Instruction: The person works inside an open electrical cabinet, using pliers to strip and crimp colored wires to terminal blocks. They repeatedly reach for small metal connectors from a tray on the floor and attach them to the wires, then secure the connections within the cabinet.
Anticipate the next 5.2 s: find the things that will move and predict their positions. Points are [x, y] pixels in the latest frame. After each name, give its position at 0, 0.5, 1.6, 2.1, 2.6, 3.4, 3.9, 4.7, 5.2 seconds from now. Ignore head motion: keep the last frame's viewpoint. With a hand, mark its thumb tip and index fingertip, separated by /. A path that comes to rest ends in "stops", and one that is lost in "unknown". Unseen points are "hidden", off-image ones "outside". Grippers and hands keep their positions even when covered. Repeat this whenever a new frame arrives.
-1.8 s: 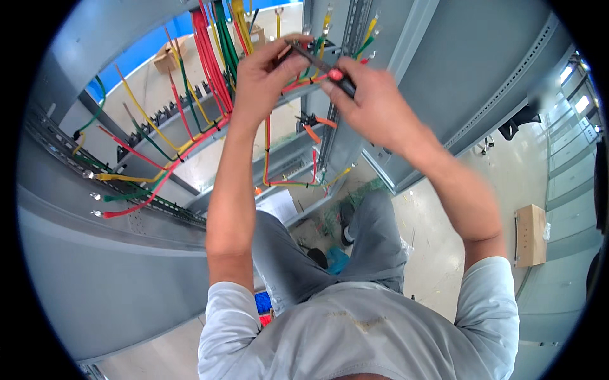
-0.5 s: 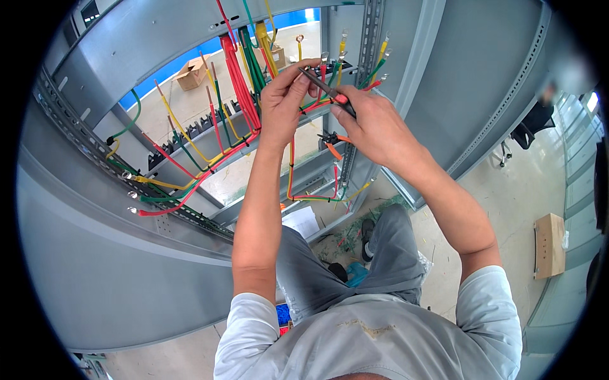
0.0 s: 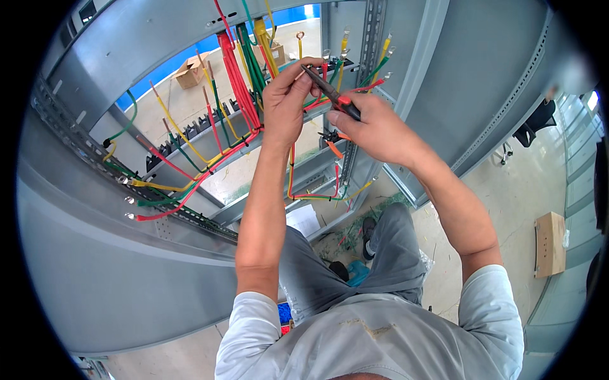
red and black needle-nose pliers: [341, 100] [329, 106] [323, 120] [316, 130] [371, 60] [347, 54] [350, 54] [346, 65] [307, 109]
green wire with stripped end: hidden hidden hidden hidden hidden [303, 43] hidden hidden [272, 76]
left hand: [311, 72]/[320, 61] [303, 79]/[306, 62] [306, 86]/[314, 75] [304, 88]/[310, 76] [309, 48]/[313, 35] [315, 47]/[323, 36] [318, 46]/[327, 40] [313, 53]/[321, 49] [278, 81]/[293, 75]
right hand: [329, 115]/[339, 119] [318, 125]/[332, 142] [316, 138]/[320, 149] [304, 143]/[324, 166] [380, 79]/[385, 71] [378, 68]/[375, 43] [365, 71]/[372, 67] [341, 83]/[365, 87] [296, 126]/[315, 141]

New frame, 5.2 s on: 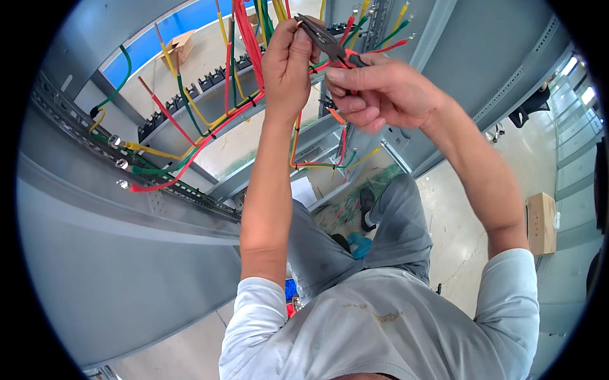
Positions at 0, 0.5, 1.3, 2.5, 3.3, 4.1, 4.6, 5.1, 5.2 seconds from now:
red and black needle-nose pliers: [343, 56] [358, 33] [332, 36] [340, 40] [341, 80] [334, 36] [336, 46] [345, 44] [349, 42]
green wire with stripped end: [298, 25] [318, 48] hidden hidden [308, 54] [307, 44] hidden hidden hidden
left hand: [306, 29]/[320, 26] [313, 17]/[323, 11] [292, 22]/[306, 12] [284, 23]/[294, 15] [279, 8]/[296, 3] [279, 8]/[293, 5] [284, 17]/[292, 9] [290, 20]/[300, 14] [296, 18]/[304, 12]
right hand: [331, 73]/[349, 91] [355, 49]/[371, 58] [324, 61]/[340, 79] [328, 39]/[318, 81] [330, 88]/[326, 115] [337, 53]/[349, 61] [324, 57]/[317, 85] [335, 46]/[323, 75] [338, 46]/[329, 74]

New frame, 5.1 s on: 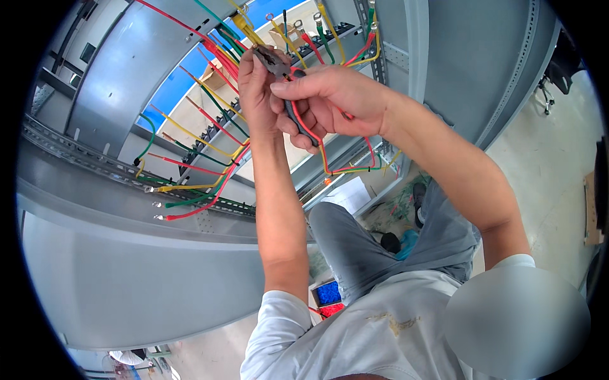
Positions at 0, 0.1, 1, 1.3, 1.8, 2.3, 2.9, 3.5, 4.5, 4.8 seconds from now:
red and black needle-nose pliers: [291, 76] [291, 74] [285, 71] [294, 79] [292, 89] [308, 90] [305, 54] [307, 50] [310, 48] [316, 74]
green wire with stripped end: hidden hidden hidden hidden [263, 61] [261, 53] [286, 68] [291, 74] [284, 72] [285, 70]
left hand: [255, 60]/[265, 49] [259, 57]/[268, 45] [263, 54]/[270, 41] [266, 64]/[274, 51] [267, 68]/[278, 58] [264, 56]/[272, 46] [257, 50]/[264, 39] [269, 47]/[276, 31] [255, 56]/[263, 45] [254, 55]/[260, 44]
right hand: [279, 84]/[280, 112] [278, 84]/[283, 111] [271, 87]/[267, 108] [280, 93]/[277, 116] [276, 99]/[284, 121] [300, 101]/[300, 126] [309, 70]/[329, 68] [331, 65]/[331, 58] [309, 65]/[330, 60] [303, 92]/[321, 116]

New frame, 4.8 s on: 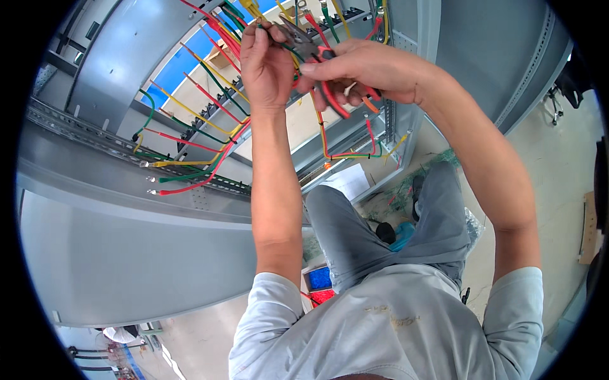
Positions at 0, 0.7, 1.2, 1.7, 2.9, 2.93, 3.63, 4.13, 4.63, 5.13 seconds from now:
red and black needle-nose pliers: [319, 54] [310, 38] [313, 63] [370, 95] outside outside outside outside [432, 192] [427, 184]
green wire with stripped end: [288, 49] [286, 43] [284, 39] [284, 34] [288, 55] [287, 55] [286, 49] [285, 46] [286, 40] [272, 31]
left hand: [257, 33]/[264, 22] [264, 29]/[271, 20] [260, 15]/[271, 10] [250, 12]/[263, 8] [273, 27]/[288, 17] [272, 27]/[287, 17] [266, 25]/[275, 14] [268, 15]/[276, 3] [268, 13]/[278, 6] [258, 38]/[253, 28]
right hand: [304, 71]/[321, 97] [289, 54]/[315, 76] [302, 77]/[302, 101] [361, 107]/[354, 119] outside outside outside [358, 3]/[375, 3] [426, 198]/[422, 194] [424, 184]/[419, 185]

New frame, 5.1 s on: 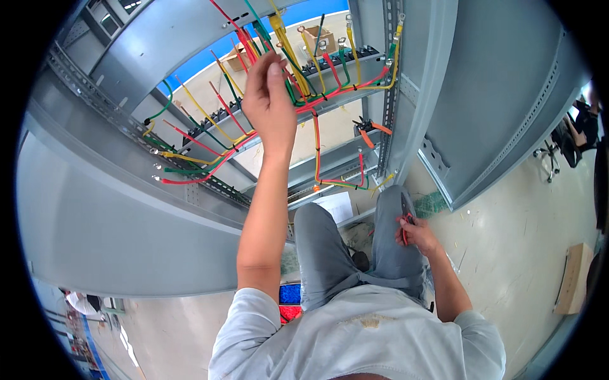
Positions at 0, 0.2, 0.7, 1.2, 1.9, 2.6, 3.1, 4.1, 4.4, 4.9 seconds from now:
red and black needle-nose pliers: [406, 220] [411, 222] [371, 139] [309, 109] [310, 110] [336, 100] [332, 103] [301, 131] [314, 110] [340, 74]
red wire with stripped end: [287, 74] [279, 68] [290, 84] [281, 70] [289, 73] [300, 76] [294, 78] [271, 95] [277, 68] [283, 56]
left hand: [275, 63]/[273, 52] [267, 59]/[261, 50] [280, 67]/[287, 58] [279, 74]/[288, 62] [293, 83]/[303, 67] [303, 80]/[313, 60] [301, 80]/[311, 63] [276, 99]/[291, 81] [278, 72]/[288, 54] [286, 62]/[296, 46]
right hand: [403, 220]/[399, 221] [408, 224]/[403, 223] [366, 154]/[370, 141] [304, 116]/[294, 129] [311, 114]/[308, 135] [334, 112]/[347, 105] [330, 116]/[343, 111] [291, 148]/[311, 161] [296, 126]/[298, 136] [342, 90]/[357, 80]

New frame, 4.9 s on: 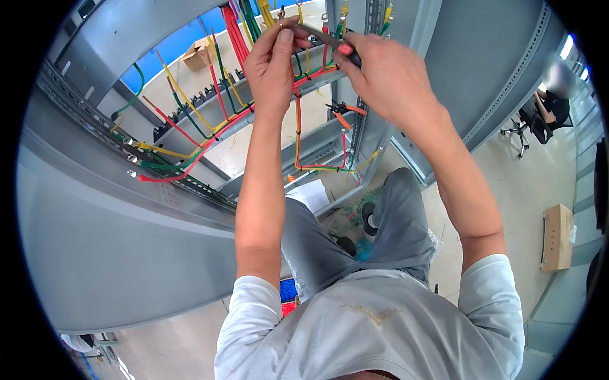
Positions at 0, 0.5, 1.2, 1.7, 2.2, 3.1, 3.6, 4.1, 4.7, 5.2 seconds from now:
red and black needle-nose pliers: [343, 47] [342, 40] [343, 39] [323, 55] [276, 93] [331, 54] [321, 46] [309, 52] [325, 69] [318, 37]
red wire with stripped end: [283, 28] [291, 24] [294, 19] [281, 30] [248, 57] [282, 57] [289, 63] [292, 79] [281, 58] [285, 55]
left hand: [287, 33]/[296, 19] [296, 30]/[305, 14] [303, 25]/[309, 9] [280, 38]/[289, 22] [233, 66]/[257, 37] [271, 34]/[280, 19] [281, 35]/[283, 22] [276, 37]/[283, 24] [259, 33]/[269, 25] [267, 42]/[284, 38]
right hand: [345, 63]/[358, 54] [367, 51]/[365, 38] [359, 54]/[362, 40] [312, 82]/[333, 87] [264, 105]/[284, 129] [323, 66]/[345, 76] [319, 58]/[339, 64] [295, 73]/[322, 88] [315, 84]/[335, 91] [329, 40]/[339, 36]

